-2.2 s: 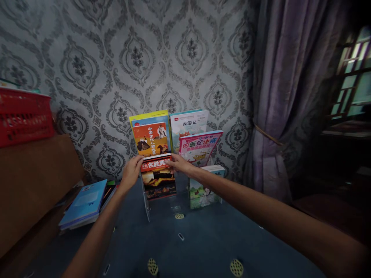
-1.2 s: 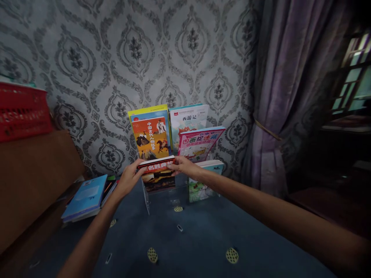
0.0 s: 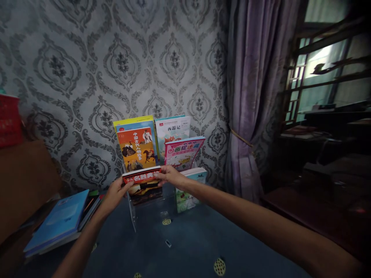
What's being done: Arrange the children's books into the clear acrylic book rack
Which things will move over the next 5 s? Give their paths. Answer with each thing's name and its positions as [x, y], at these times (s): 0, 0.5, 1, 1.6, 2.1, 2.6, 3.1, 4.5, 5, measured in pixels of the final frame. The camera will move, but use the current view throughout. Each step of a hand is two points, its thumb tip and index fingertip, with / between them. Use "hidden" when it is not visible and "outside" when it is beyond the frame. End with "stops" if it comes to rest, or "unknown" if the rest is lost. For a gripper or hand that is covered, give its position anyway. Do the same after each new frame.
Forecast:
left hand: [134, 180]/[134, 178] [133, 180]/[134, 177] [130, 180]/[133, 177] [131, 181]/[133, 177] [132, 179]/[133, 176] [131, 181]/[133, 177] [130, 179]/[132, 178] [87, 220]/[81, 210] [70, 228]/[69, 223]
right hand: [151, 176]/[151, 175] [151, 175]/[153, 176] [151, 176]/[151, 174] [151, 178]/[147, 173] [150, 175]/[149, 172] [150, 177]/[148, 172] [150, 175]/[148, 168] [148, 178]/[150, 173] [154, 181]/[157, 169]

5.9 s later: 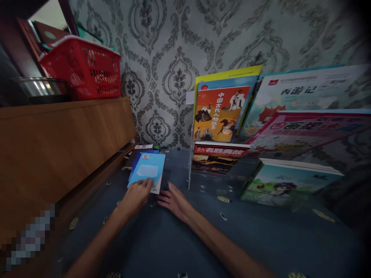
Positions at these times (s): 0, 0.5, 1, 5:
light blue book with a girl on the cover: [147, 171] [154, 191] [164, 197] [186, 235]
left hand: [145, 189]/[153, 182] [151, 213]/[155, 202] [134, 173]/[132, 175] [177, 235]/[182, 221]
right hand: [167, 183]/[165, 182] [161, 191]/[163, 182] [175, 195]/[171, 186] [198, 260]/[195, 229]

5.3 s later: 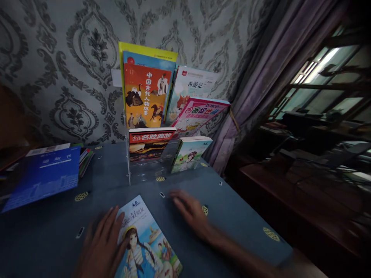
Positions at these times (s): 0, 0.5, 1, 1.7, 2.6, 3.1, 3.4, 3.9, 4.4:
light blue book with a girl on the cover: [142, 243] [138, 233] stops
left hand: [124, 237]/[124, 216] [185, 160]/[179, 154] [185, 155]/[178, 150] [185, 156]/[182, 148] [185, 158]/[179, 142] [187, 158]/[178, 141] [186, 163]/[180, 147] [136, 137]/[117, 115] [145, 135]/[146, 134]
right hand: [176, 201]/[169, 199] [221, 139]/[203, 141] [224, 131]/[202, 136] [219, 136]/[206, 137] [214, 132]/[202, 137] [210, 135]/[202, 138] [212, 133]/[204, 135] [174, 136]/[176, 118] [160, 130]/[158, 133]

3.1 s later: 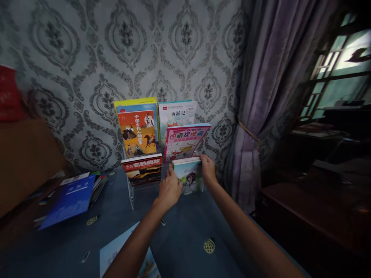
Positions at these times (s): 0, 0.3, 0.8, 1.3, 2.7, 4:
left hand: [179, 181]/[170, 164] [176, 186]/[172, 170] [124, 166]/[110, 152] [131, 164]/[134, 163] [127, 159]/[126, 160] [130, 152]/[132, 142]
right hand: [200, 156]/[194, 159] [201, 154]/[197, 155] [152, 163]/[155, 147] [144, 159]/[144, 161] [150, 156]/[153, 161] [152, 162]/[154, 163]

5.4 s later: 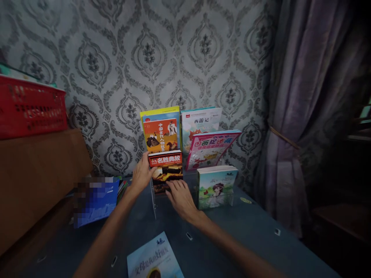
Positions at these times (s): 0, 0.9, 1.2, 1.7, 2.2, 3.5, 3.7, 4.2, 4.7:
red and black book (名胜典故): [167, 172] [166, 168] [166, 168] [172, 170] [171, 171] [168, 170] [166, 144] [164, 151] [163, 156]
left hand: [154, 167]/[150, 153] [159, 184]/[160, 186] [162, 188]/[160, 190] [165, 159]/[163, 148] [165, 159]/[164, 153] [157, 171]/[157, 168] [154, 148]/[153, 145] [155, 153]/[155, 150] unknown
right hand: [168, 190]/[165, 183] [167, 186]/[166, 186] [167, 187]/[167, 188] [168, 189]/[168, 187] [170, 187]/[167, 186] [181, 168]/[180, 163] [180, 145]/[179, 138] [178, 150]/[175, 144] [177, 155]/[175, 150]

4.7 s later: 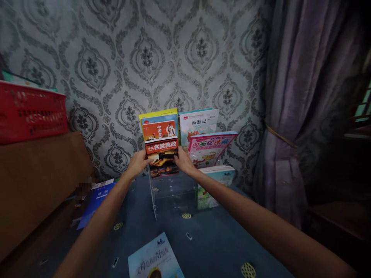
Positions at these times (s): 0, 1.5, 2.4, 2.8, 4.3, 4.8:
light blue book with a girl on the cover: [155, 264] [155, 264] outside outside hidden hidden
right hand: [176, 156]/[173, 152] [163, 170]/[162, 168] [165, 176]/[160, 169] [162, 202]/[155, 195] unknown

